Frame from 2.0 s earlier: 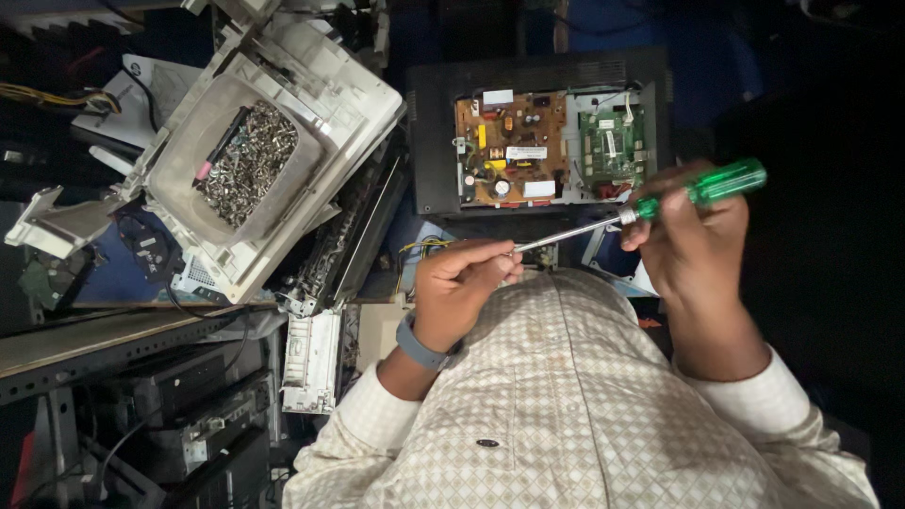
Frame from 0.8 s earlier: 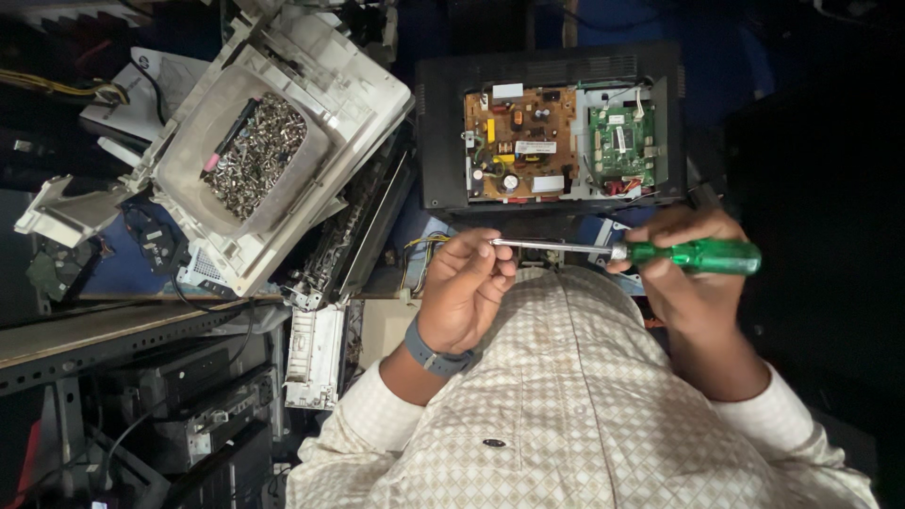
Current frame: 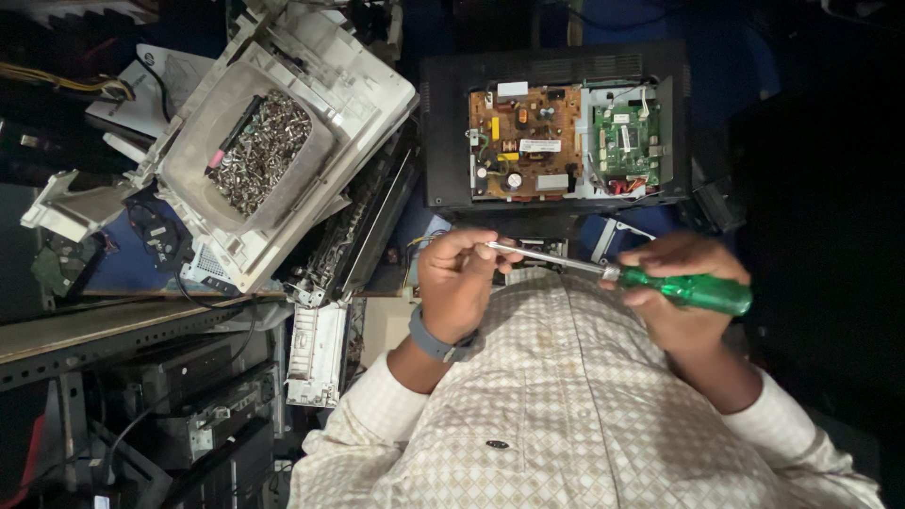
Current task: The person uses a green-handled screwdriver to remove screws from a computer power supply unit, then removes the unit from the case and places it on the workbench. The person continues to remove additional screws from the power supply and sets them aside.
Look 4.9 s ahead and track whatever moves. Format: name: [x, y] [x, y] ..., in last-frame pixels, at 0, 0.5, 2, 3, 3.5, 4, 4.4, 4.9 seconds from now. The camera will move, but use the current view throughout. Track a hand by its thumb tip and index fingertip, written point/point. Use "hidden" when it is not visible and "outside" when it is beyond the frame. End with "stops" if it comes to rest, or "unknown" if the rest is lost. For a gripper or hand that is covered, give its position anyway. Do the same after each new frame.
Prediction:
green-handled screwdriver: [631, 276] [620, 273] [509, 158] [497, 165] [501, 167] [503, 167] [521, 163] [593, 173]
left hand: [488, 247]/[494, 237] [480, 244]/[489, 224] [489, 187]/[495, 172] [490, 196]/[492, 176] [485, 198]/[490, 176] [488, 195]/[496, 171] [489, 192]/[490, 169] [514, 216]/[501, 185]
right hand: [626, 294]/[648, 267] [620, 298]/[640, 268] [485, 188]/[509, 120] [476, 199]/[501, 152] [475, 199]/[504, 158] [478, 201]/[503, 149] [490, 197]/[512, 156] [576, 187]/[600, 160]

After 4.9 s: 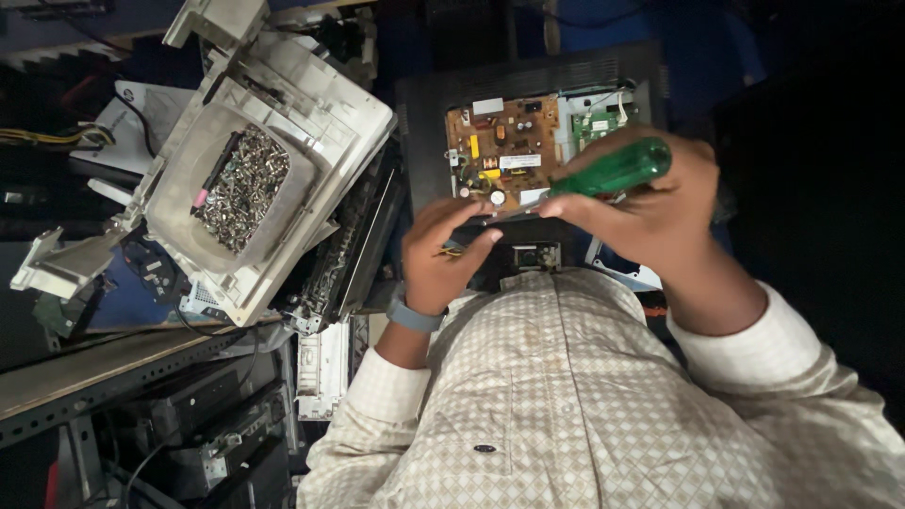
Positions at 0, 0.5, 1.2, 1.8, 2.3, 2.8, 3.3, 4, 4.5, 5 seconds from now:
green-handled screwdriver: [563, 189] [661, 211] [694, 228] [694, 243] [675, 243] [664, 249] [639, 258] [550, 247] [479, 186] [465, 147]
small silver screw: hidden hidden hidden [548, 244] [543, 244] [539, 247] [517, 262] [486, 250] hidden hidden
left hand: [496, 231]/[480, 203] [517, 245]/[518, 234] [548, 257]/[549, 245] [533, 247]/[538, 230] [531, 248]/[533, 230] [533, 255]/[529, 245] [508, 266]/[507, 257] [480, 261]/[482, 250] [462, 215]/[461, 203] [457, 198]/[455, 184]
right hand: [547, 205]/[568, 176] [673, 204]/[675, 191] [717, 219]/[714, 225] [721, 241]/[718, 235] [698, 244]/[696, 236] [684, 250]/[687, 236] [646, 253]/[664, 244] [536, 262]/[566, 233] [456, 208]/[480, 176] [441, 175]/[467, 136]

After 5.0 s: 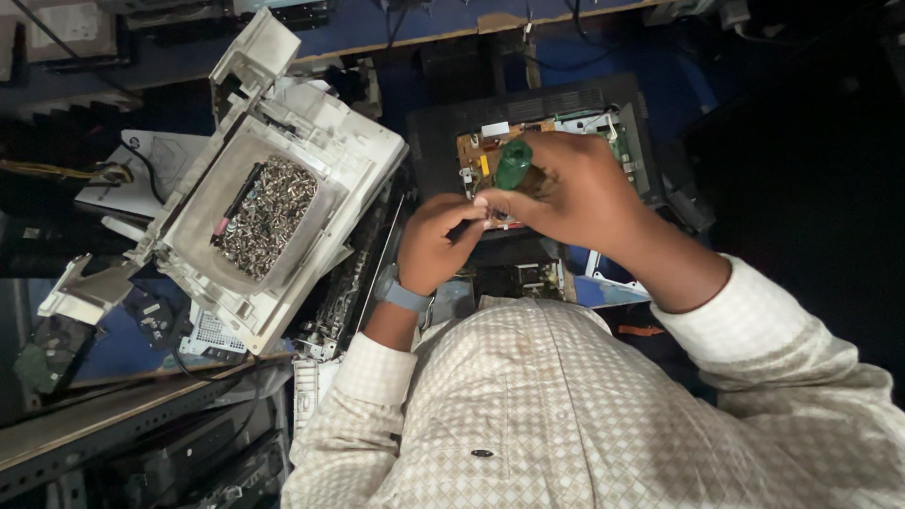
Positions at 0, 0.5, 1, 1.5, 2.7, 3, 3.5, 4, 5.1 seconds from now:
green-handled screwdriver: [506, 175] [511, 177] [511, 175] [503, 179] [507, 183] [507, 184] [507, 186] [507, 187] [500, 196]
right hand: [485, 201]/[507, 166] [486, 205]/[509, 174] [487, 204]/[510, 172] [483, 204]/[501, 171] [486, 210]/[513, 183] [485, 212]/[511, 183] [486, 212]/[513, 185] [487, 213]/[509, 188] [478, 225]/[503, 190]

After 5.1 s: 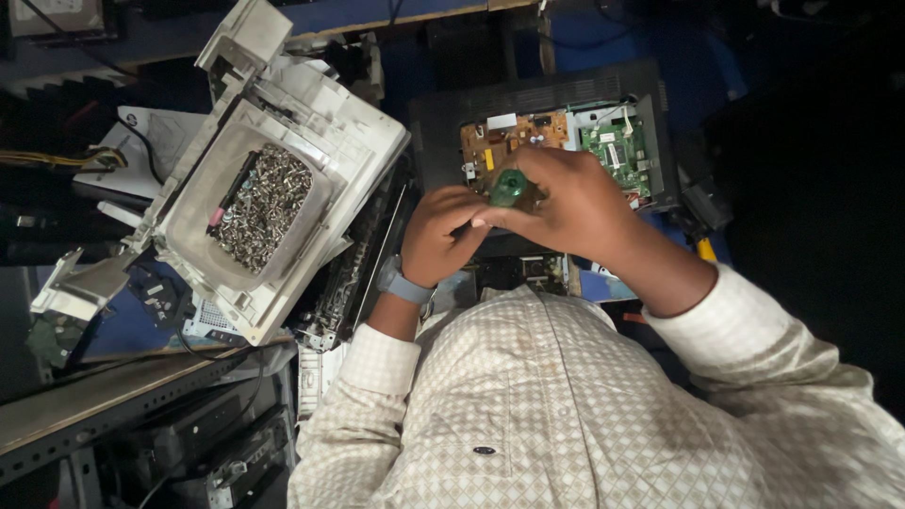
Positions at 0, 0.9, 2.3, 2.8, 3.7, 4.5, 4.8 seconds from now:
green-handled screwdriver: [505, 194] [496, 188] [507, 190] [487, 198] [472, 228] [411, 229] [319, 225]
left hand: [490, 224]/[492, 211] [494, 215]/[495, 207] [490, 216]/[500, 215] [488, 218]/[493, 210] [494, 218]/[491, 209] [421, 255]/[421, 242] [326, 249]/[312, 234]
right hand: [481, 224]/[508, 188] [494, 216]/[477, 169] [471, 212]/[495, 166] [439, 198]/[499, 179] [484, 201]/[465, 182] [500, 237]/[487, 229] [507, 233]/[488, 223]

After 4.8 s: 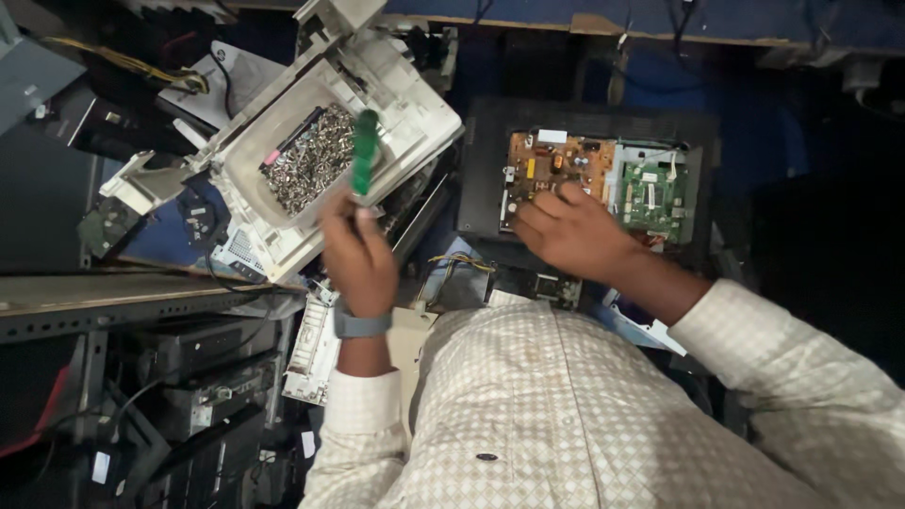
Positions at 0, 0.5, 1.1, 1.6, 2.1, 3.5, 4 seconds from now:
green-handled screwdriver: [361, 184] [335, 159] [509, 254] [582, 264] [509, 241] [451, 188] [456, 177]
clear plastic tub of screws: [300, 151] [301, 143] [482, 185] [559, 201] [572, 193] stops
small silver screw: hidden hidden [656, 252] [674, 270] [645, 254] hidden hidden
left hand: [362, 208]/[351, 191] [342, 193]/[331, 192] [482, 263]/[483, 270] [540, 280]/[556, 265] [532, 251]/[515, 250] [503, 231]/[493, 210] [506, 224]/[500, 203]
right hand: [536, 236]/[520, 222] [554, 246]/[558, 239] [662, 259]/[668, 252] [681, 276]/[683, 271] [651, 262]/[656, 250] [628, 363]/[627, 364] [701, 479]/[648, 492]

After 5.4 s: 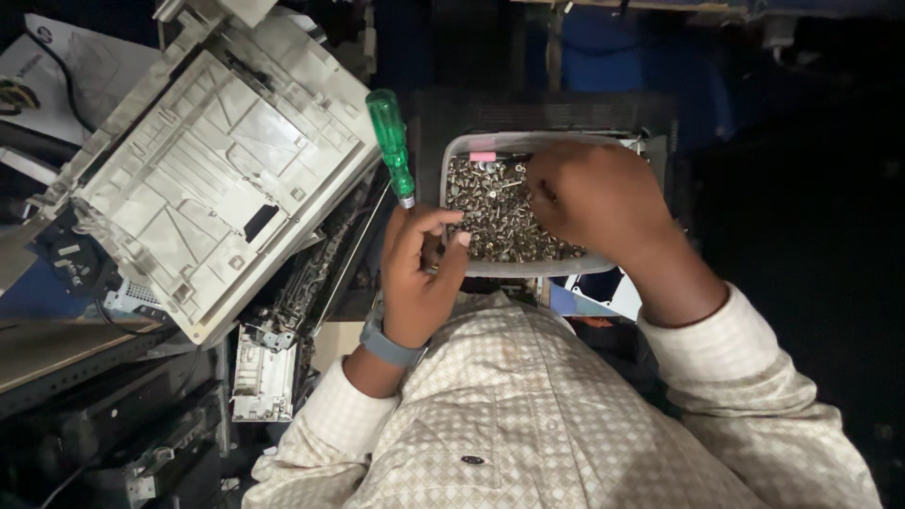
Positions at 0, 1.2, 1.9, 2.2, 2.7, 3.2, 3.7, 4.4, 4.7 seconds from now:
green-handled screwdriver: [403, 187] [404, 189] [426, 207] [512, 246] [520, 241] [527, 245] [535, 246] [507, 233] [504, 235]
small silver screw: hidden hidden hidden [544, 287] [545, 302] [551, 307] [551, 314] hidden hidden
left hand: [464, 234]/[457, 215] [466, 241]/[456, 218] [481, 256]/[474, 231] [531, 290]/[541, 271] [537, 301]/[540, 291] [534, 308]/[538, 307] [542, 307]/[549, 307] [520, 301]/[526, 294] [516, 301]/[521, 294]
right hand: [540, 194]/[542, 190] [534, 201]/[537, 192] [547, 244]/[546, 239] [557, 289]/[548, 282] [557, 309]/[549, 302] [573, 315]/[566, 298] [564, 324]/[567, 306] outside outside

